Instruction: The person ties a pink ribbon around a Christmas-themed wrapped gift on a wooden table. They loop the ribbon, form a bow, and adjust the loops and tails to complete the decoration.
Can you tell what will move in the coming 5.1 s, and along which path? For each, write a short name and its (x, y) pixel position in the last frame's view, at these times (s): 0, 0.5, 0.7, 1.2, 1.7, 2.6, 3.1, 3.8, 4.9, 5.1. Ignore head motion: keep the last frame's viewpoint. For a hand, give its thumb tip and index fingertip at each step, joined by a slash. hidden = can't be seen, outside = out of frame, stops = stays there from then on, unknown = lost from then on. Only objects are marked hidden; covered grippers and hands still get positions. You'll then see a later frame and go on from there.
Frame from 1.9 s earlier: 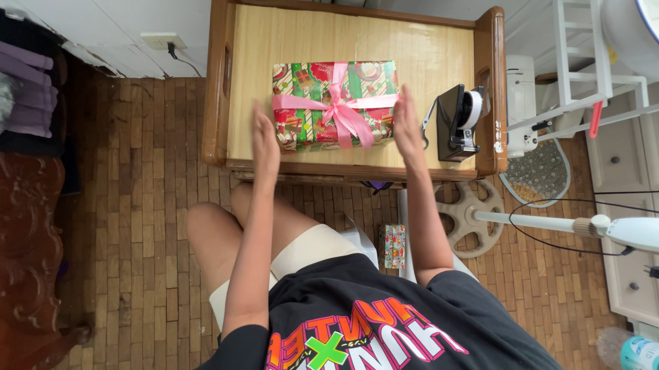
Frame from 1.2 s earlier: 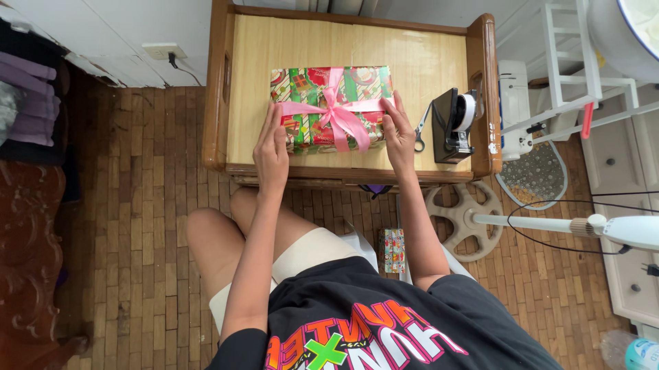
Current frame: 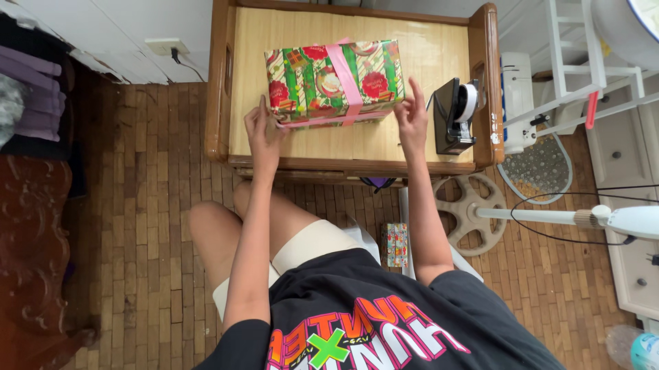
Christmas-wrapped gift box with pink ribbon: (334, 83) (333, 80) (333, 81) (332, 86) (333, 82) (336, 82) (333, 80) (334, 100) (343, 92) (333, 89)
left hand: (286, 127)/(262, 97) (283, 122)/(274, 107) (289, 120)/(244, 87) (305, 107)/(285, 72) (292, 133)/(264, 104) (275, 133)/(268, 104) (272, 96)/(270, 82) (267, 132)/(262, 110) (275, 74)/(287, 70) (272, 91)/(281, 89)
right hand: (395, 103)/(411, 80) (377, 110)/(390, 102) (377, 109)/(407, 87) (337, 109)/(336, 97) (350, 145)/(358, 130) (386, 123)/(399, 114) (391, 81)/(394, 63) (405, 120)/(401, 108) (396, 124)/(399, 110) (395, 104)/(399, 91)

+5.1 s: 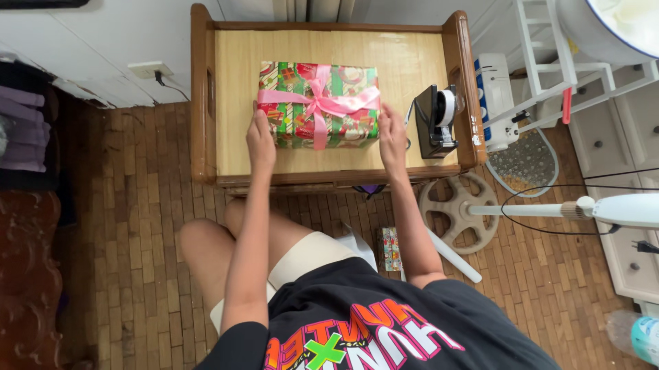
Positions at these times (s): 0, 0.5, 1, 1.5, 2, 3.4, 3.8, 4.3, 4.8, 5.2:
Christmas-wrapped gift box with pink ribbon: (319, 105) (320, 99) (333, 101) (337, 109) (322, 103) (327, 108) stops
left hand: (260, 112)/(269, 109) (267, 136)/(247, 112) (276, 136)/(281, 124) (322, 178)/(329, 162) (289, 143)/(292, 138) (270, 148)/(256, 125) (269, 141)/(267, 123) (271, 139)/(268, 122) (312, 103)/(318, 88) (326, 97)/(326, 93)
right hand: (380, 116)/(383, 102) (368, 106)/(378, 87) (351, 137)/(363, 116) (384, 127)/(380, 109) (388, 89)/(392, 75) (350, 142)/(398, 109) (362, 138)/(384, 119) (361, 138)/(382, 122) (358, 114)/(357, 102) (344, 116)/(348, 94)

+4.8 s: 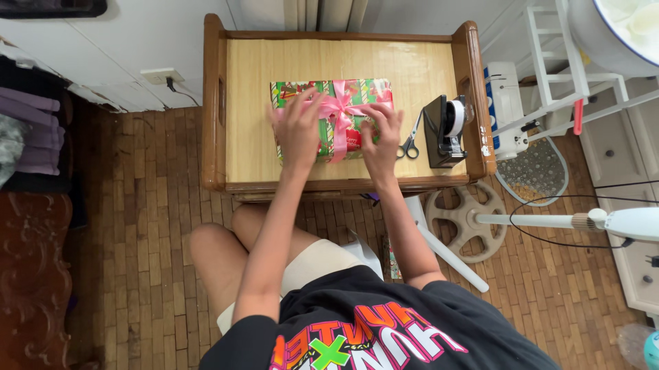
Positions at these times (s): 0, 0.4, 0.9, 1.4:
Christmas-wrapped gift box with pink ribbon: (333, 120) (333, 120) (333, 120) (325, 132)
left hand: (318, 110)/(323, 95) (332, 104)/(332, 101) (325, 104)/(326, 102) (281, 131)/(259, 112)
right hand: (363, 122)/(362, 110) (349, 123)/(353, 102) (352, 123)/(355, 101) (358, 141)/(376, 118)

